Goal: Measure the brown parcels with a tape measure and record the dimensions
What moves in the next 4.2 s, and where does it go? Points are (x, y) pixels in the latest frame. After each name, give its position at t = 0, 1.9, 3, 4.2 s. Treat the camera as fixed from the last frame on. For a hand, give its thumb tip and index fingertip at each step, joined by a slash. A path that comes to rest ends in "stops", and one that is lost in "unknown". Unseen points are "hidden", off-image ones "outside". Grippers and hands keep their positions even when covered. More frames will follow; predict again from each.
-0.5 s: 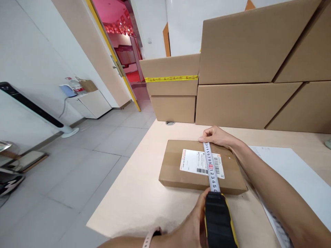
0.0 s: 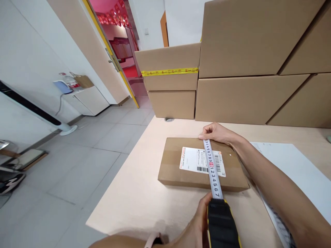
yellow and black tape measure: (222, 223) hidden (172, 180) (192, 180)
small brown parcel with shipping label: (202, 164) (202, 164) (205, 134) (208, 134)
right hand: (197, 138)/(206, 139) (267, 171)/(252, 155) (230, 133)/(232, 113) (219, 101)/(211, 112)

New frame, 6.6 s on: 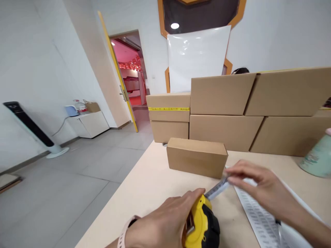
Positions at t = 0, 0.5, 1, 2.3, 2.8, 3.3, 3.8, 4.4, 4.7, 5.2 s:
yellow and black tape measure: (201, 225) (173, 204) (174, 188) (171, 187) stops
black and clear pen: (281, 233) (283, 242) outside outside outside outside outside outside outside outside
left hand: outside/(207, 192) (161, 215)/(183, 183) (165, 193)/(181, 173) outside outside outside outside outside outside outside
right hand: (227, 177)/(223, 172) (275, 223)/(288, 231) (311, 231)/(313, 229) (282, 220)/(295, 228) (284, 219)/(297, 229) (283, 219)/(298, 234) (283, 220)/(301, 236) (288, 225)/(308, 244) (286, 226)/(306, 247) (285, 226)/(306, 246)

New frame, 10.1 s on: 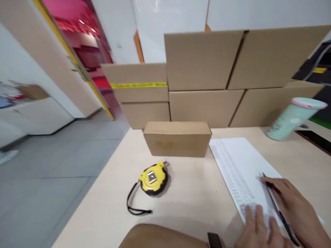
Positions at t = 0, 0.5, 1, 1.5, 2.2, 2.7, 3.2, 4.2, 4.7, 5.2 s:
yellow and black tape measure: (154, 178) (156, 181) (120, 171) (115, 177) (117, 165) (104, 171) (103, 170) (106, 171) (102, 172) (103, 171)
small brown parcel with shipping label: (177, 138) (177, 138) (176, 148) (177, 184) (182, 177) stops
black and clear pen: (278, 209) (244, 188) stops
left hand: outside/(286, 238) (161, 208)/(154, 165) (110, 173)/(123, 161) (83, 173)/(122, 166) (106, 154)/(120, 162) (101, 160)/(113, 168) (95, 160)/(111, 164) (97, 159)/(110, 170) stops
right hand: (270, 188)/(262, 179) (235, 168)/(233, 148) (175, 145)/(176, 128) (191, 198)/(183, 186) (220, 140)/(227, 150) (209, 154)/(210, 159) (207, 152)/(208, 157) (208, 158)/(210, 155) stops

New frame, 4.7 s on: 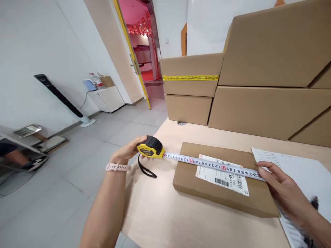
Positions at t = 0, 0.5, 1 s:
yellow and black tape measure: (151, 147) (151, 147) (157, 149)
right hand: (259, 168)/(257, 166) (260, 169)/(257, 166) (256, 175)/(256, 166)

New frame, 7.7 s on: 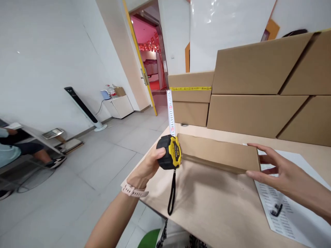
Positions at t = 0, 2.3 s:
yellow and black tape measure: (169, 152) (191, 182)
small brown parcel with shipping label: (218, 154) (210, 141)
left hand: (164, 151)/(174, 141) (177, 184)/(205, 189)
right hand: (247, 168)/(249, 145) (221, 122)/(212, 127)

